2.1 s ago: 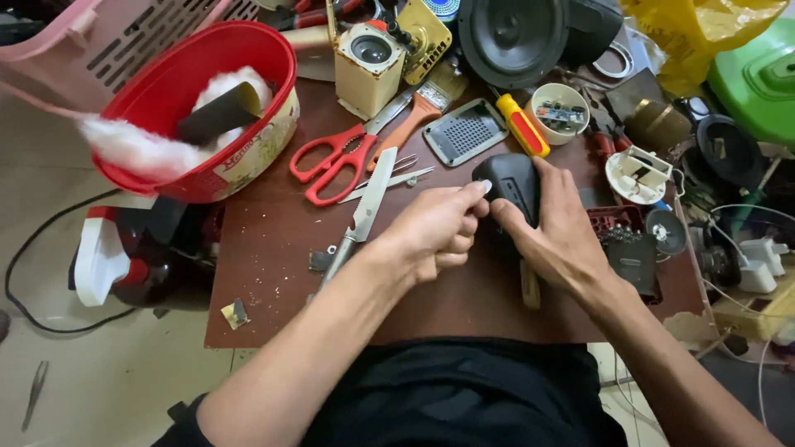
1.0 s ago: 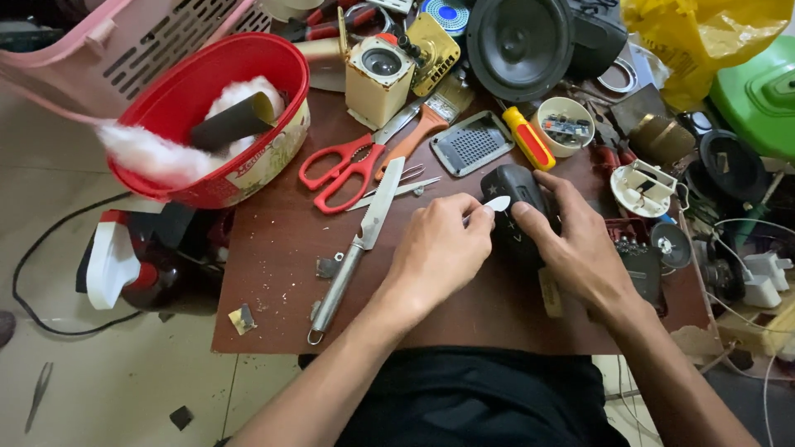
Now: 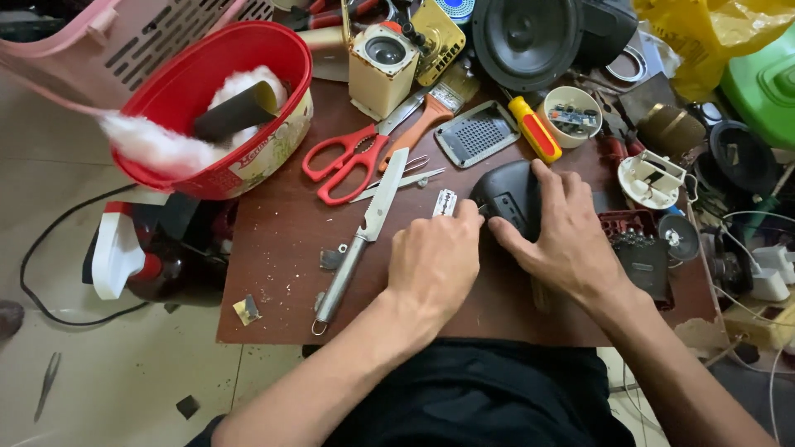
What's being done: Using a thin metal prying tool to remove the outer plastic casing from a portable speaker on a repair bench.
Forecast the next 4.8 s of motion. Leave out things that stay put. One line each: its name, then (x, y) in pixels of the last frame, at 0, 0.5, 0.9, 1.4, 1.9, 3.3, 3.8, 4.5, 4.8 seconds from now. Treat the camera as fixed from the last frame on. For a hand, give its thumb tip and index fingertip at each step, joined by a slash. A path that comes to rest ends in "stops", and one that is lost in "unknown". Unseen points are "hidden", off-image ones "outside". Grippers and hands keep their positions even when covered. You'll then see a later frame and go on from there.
thin metal prying tool: (479, 209) (480, 201) (486, 194) (481, 197) (494, 184) (494, 191) (487, 190) (490, 194) (488, 183)
left hand: (479, 222)/(463, 229) (474, 198)/(471, 219) (479, 193)/(481, 221) (476, 198)/(476, 227) (495, 199)/(474, 205) (492, 188)/(486, 212) (490, 198)/(473, 211) (491, 202)/(471, 211) (483, 185)/(481, 213)
right hand: (492, 225)/(535, 159) (495, 222)/(539, 161) (500, 212)/(537, 159) (497, 215)/(533, 161) (507, 202)/(539, 156) (505, 201)/(540, 156) (497, 205)/(540, 157) (503, 208)/(549, 160) (504, 208)/(546, 159)

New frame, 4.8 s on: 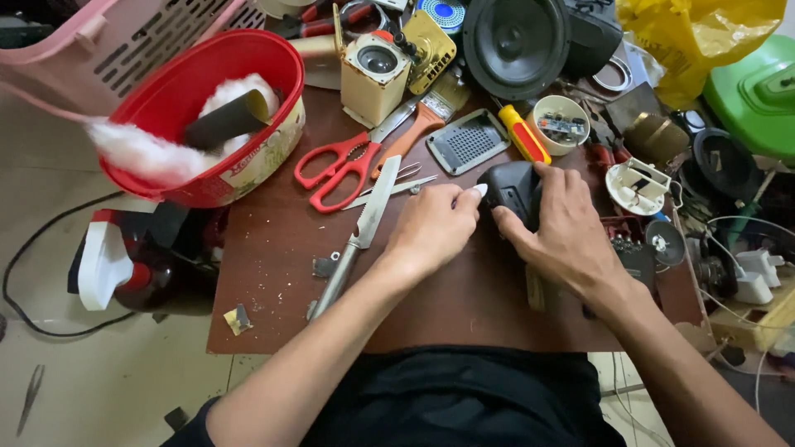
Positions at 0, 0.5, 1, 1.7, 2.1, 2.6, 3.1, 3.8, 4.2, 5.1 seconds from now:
black portable speaker: (514, 204) (511, 205) (510, 205) (499, 198) (501, 200) (503, 199) (501, 208) (496, 206) (495, 205) (517, 199)
thin metal prying tool: (479, 190) (482, 200) (482, 203) (474, 214) (484, 236) (475, 231) (463, 230) (456, 220) (456, 217) (470, 216)
left hand: (475, 192)/(472, 219) (479, 204)/(473, 234) (479, 204)/(468, 217) (464, 211)/(462, 234) (478, 230)/(474, 257) (476, 230)/(480, 258) (463, 229)/(460, 255) (450, 217)/(436, 235) (455, 211)/(438, 241) (483, 191)/(465, 228)
right hand: (495, 214)/(536, 166) (494, 216)/(534, 166) (494, 217)/(533, 167) (484, 186)/(502, 145) (490, 177)/(504, 143) (494, 172)/(519, 148) (495, 181)/(495, 150) (492, 160)/(500, 149) (489, 160)/(498, 148) (565, 130)/(546, 169)

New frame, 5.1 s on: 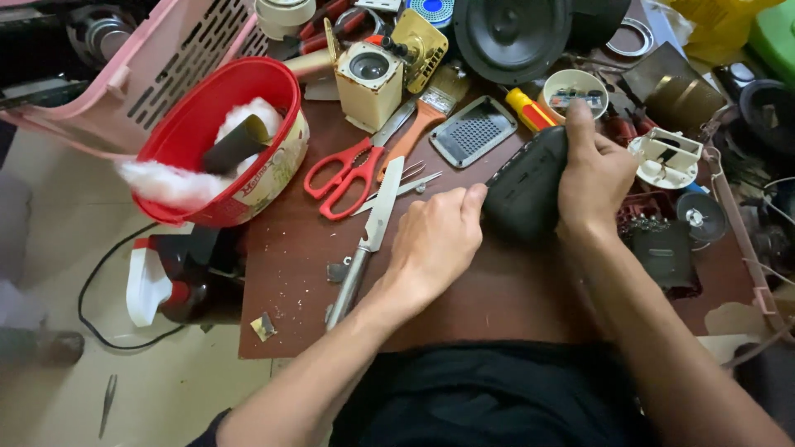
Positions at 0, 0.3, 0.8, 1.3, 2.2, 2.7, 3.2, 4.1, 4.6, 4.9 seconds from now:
black portable speaker: (527, 186) (523, 187) (526, 161) (538, 149) (521, 168) (532, 158) (526, 158) (543, 157) (539, 143) (528, 150)
thin metal prying tool: (471, 211) (475, 210) (486, 202) (498, 194) (493, 196) (491, 198) (478, 201) (516, 205) (496, 179) (485, 193)
left hand: (479, 184)/(470, 222) (463, 211)/(462, 235) (461, 210)/(456, 223) (496, 196)/(488, 232) (460, 213)/(447, 219) (494, 202)/(494, 233) (481, 205)/(486, 231) (524, 209)/(525, 245) (486, 182)/(496, 207) (481, 201)/(485, 224)
right hand: (569, 108)/(554, 152) (554, 105)/(546, 145) (568, 87)/(568, 100) (543, 123)/(515, 132) (498, 151)/(526, 140) (539, 121)/(512, 134) (529, 129)/(521, 130) (568, 124)/(523, 141) (567, 112)/(517, 124) (555, 119)/(512, 130)

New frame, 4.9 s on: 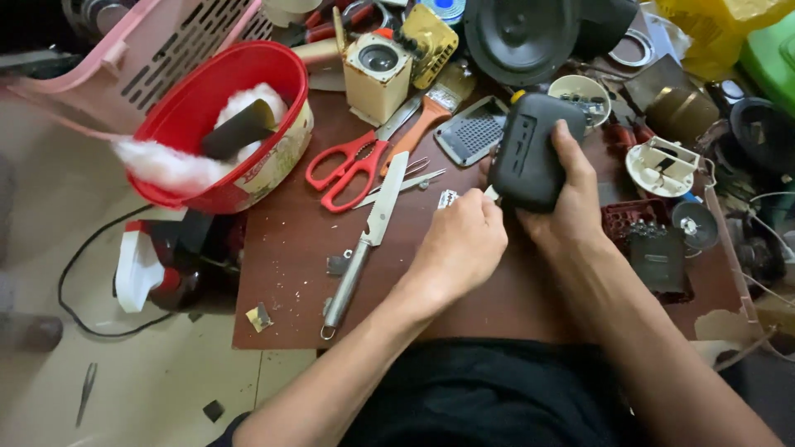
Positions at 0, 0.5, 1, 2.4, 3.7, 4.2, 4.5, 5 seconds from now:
black portable speaker: (537, 153) (539, 145) (539, 149) (519, 171) (535, 188) (539, 183) (537, 179) (528, 180)
thin metal prying tool: (491, 194) (490, 195) (476, 193) (466, 185) hidden hidden hidden hidden
left hand: (487, 201)/(489, 225) (488, 195)/(493, 233) (481, 193)/(478, 219) (462, 187)/(459, 198) (479, 202)/(485, 203) (486, 211)/(487, 213) (472, 216)/(473, 199) (462, 201)/(460, 196)
right hand: (566, 123)/(521, 132) (601, 118)/(522, 117) (557, 122)/(516, 125) (525, 213)/(549, 206) (522, 205)/(555, 159) (520, 221)/(537, 156) (518, 215)/(538, 149) (512, 226)/(529, 152)

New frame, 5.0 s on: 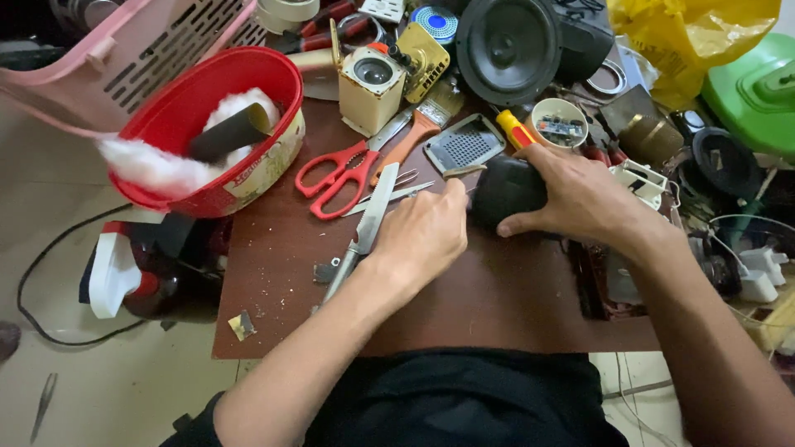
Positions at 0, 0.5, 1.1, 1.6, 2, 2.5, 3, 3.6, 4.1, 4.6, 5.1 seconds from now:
black portable speaker: (514, 194) (512, 192) (493, 199) (494, 193) (483, 200) (486, 186) (487, 200) (482, 202) (478, 198) stops
thin metal prying tool: hidden hidden (460, 204) (461, 196) (449, 208) (440, 196) (452, 194) (448, 200) (442, 212) (443, 205) (444, 205)
left hand: (452, 211)/(449, 206) (464, 198)/(458, 197) (459, 208)/(463, 227) (456, 201)/(456, 226) (439, 215)/(452, 241) (424, 202)/(433, 220) (442, 198)/(444, 212) (437, 197)/(436, 217) (435, 208)/(431, 230) (436, 200)/(428, 230) (439, 210)/(432, 216)
right hand: (499, 237)/(516, 167) (496, 230)/(531, 171) (469, 242)/(497, 168) (468, 241)/(491, 162) (457, 244)/(484, 168) (460, 229)/(493, 152) (458, 244)/(496, 156) (451, 253)/(488, 161) (450, 252)/(483, 162) (452, 249)/(478, 163) (457, 242)/(482, 163)

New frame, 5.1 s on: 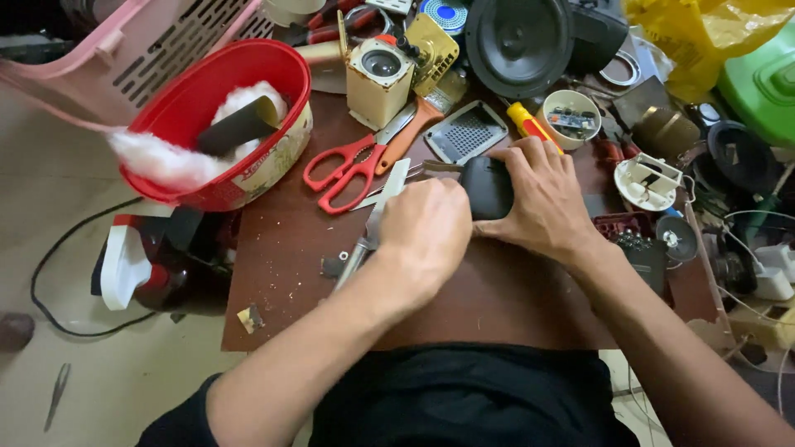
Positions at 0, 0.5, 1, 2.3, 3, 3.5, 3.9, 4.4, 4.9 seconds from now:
black portable speaker: (488, 189) (489, 192) (489, 191) (491, 212) (494, 207) (499, 199) (515, 191) (517, 198) (509, 208)
left hand: (449, 204)/(442, 210) (455, 198)/(442, 210) (451, 197)/(447, 219) (444, 209)/(453, 227) (464, 217)/(458, 218) (453, 215)/(460, 216) (458, 212)/(461, 216) (458, 215)/(458, 213) (471, 235)/(455, 210)
right hand: (466, 237)/(493, 157) (463, 243)/(497, 158) (462, 240)/(498, 159) (463, 257)/(487, 179) (468, 260)/(491, 177) (469, 246)/(506, 162) (506, 202)/(516, 156) (499, 238)/(539, 146) (498, 243)/(511, 176)

